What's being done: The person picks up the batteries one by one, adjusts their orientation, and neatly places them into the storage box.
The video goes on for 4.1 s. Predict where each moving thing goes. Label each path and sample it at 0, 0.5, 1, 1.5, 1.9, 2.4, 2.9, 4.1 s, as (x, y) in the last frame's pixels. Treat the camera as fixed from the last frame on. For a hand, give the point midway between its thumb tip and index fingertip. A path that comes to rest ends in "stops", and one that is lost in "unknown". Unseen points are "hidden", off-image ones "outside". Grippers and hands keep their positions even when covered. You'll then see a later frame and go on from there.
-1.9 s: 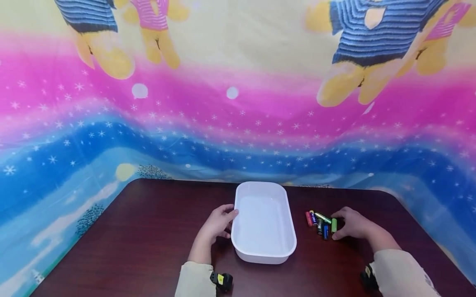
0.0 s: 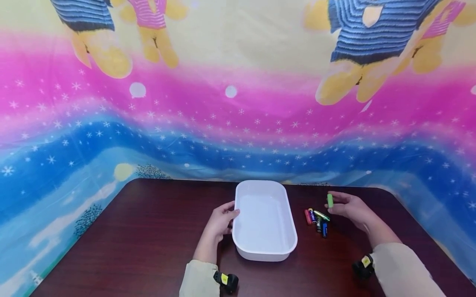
light green battery: (330, 200) (321, 195) (309, 189) (300, 180) (295, 178) (284, 175) (276, 176) (259, 178)
right hand: (331, 201) (324, 195) (312, 189) (302, 181) (297, 178) (287, 176) (279, 176) (262, 179)

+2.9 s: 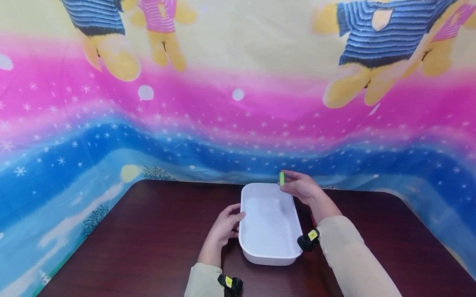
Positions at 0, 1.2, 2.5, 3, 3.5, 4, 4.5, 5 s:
light green battery: (282, 179) (265, 181) (252, 195) (249, 201) (248, 208) stops
right hand: (285, 179) (267, 182) (253, 197) (251, 203) (250, 210) stops

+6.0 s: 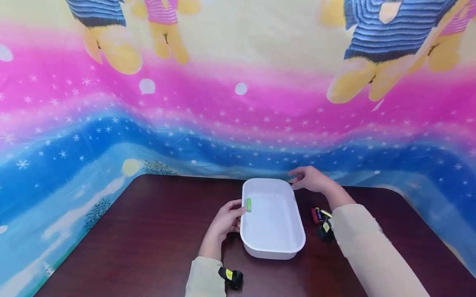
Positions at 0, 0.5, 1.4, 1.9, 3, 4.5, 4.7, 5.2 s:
green and silver battery: (326, 214) (326, 214) (328, 214) (333, 215) (338, 213) (313, 182) (309, 179) (304, 178)
right hand: (293, 181) (316, 188) (332, 216) (335, 214) (341, 215) (317, 181) (313, 179) (306, 177)

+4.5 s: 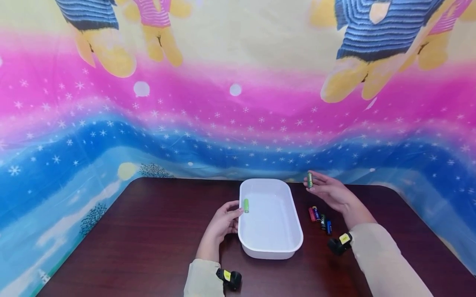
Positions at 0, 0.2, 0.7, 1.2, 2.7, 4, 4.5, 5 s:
green and silver battery: (309, 181) (306, 178) (300, 178) (292, 177) (270, 175) (256, 179) (254, 181) (252, 184)
right hand: (313, 180) (309, 178) (302, 176) (294, 176) (273, 175) (258, 179) (257, 181) (254, 186)

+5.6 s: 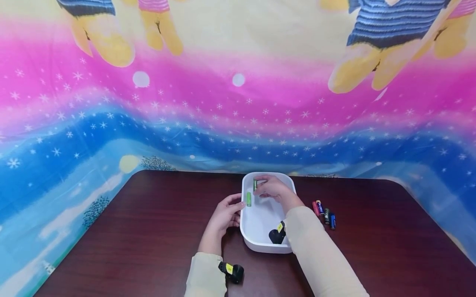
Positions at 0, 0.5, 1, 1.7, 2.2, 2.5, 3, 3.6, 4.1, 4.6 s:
green and silver battery: (255, 186) (255, 194) (255, 198) stops
right hand: (256, 187) (257, 195) (257, 199) (255, 200) (255, 200) (256, 200) (258, 199) (293, 165) (323, 182) (336, 205)

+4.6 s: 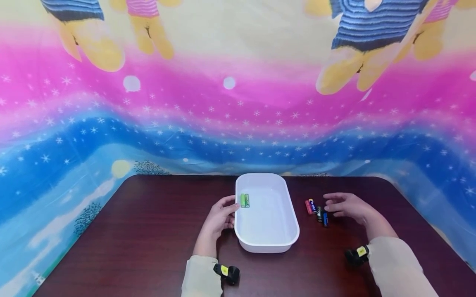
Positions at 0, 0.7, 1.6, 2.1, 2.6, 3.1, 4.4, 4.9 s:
blue and black battery: (325, 219) (325, 218) (331, 194) (320, 188) (310, 183) (302, 177) (284, 172) (275, 171)
right hand: (328, 203) (327, 219) (331, 194) (323, 187) (315, 182) (306, 176) (288, 171) (280, 171)

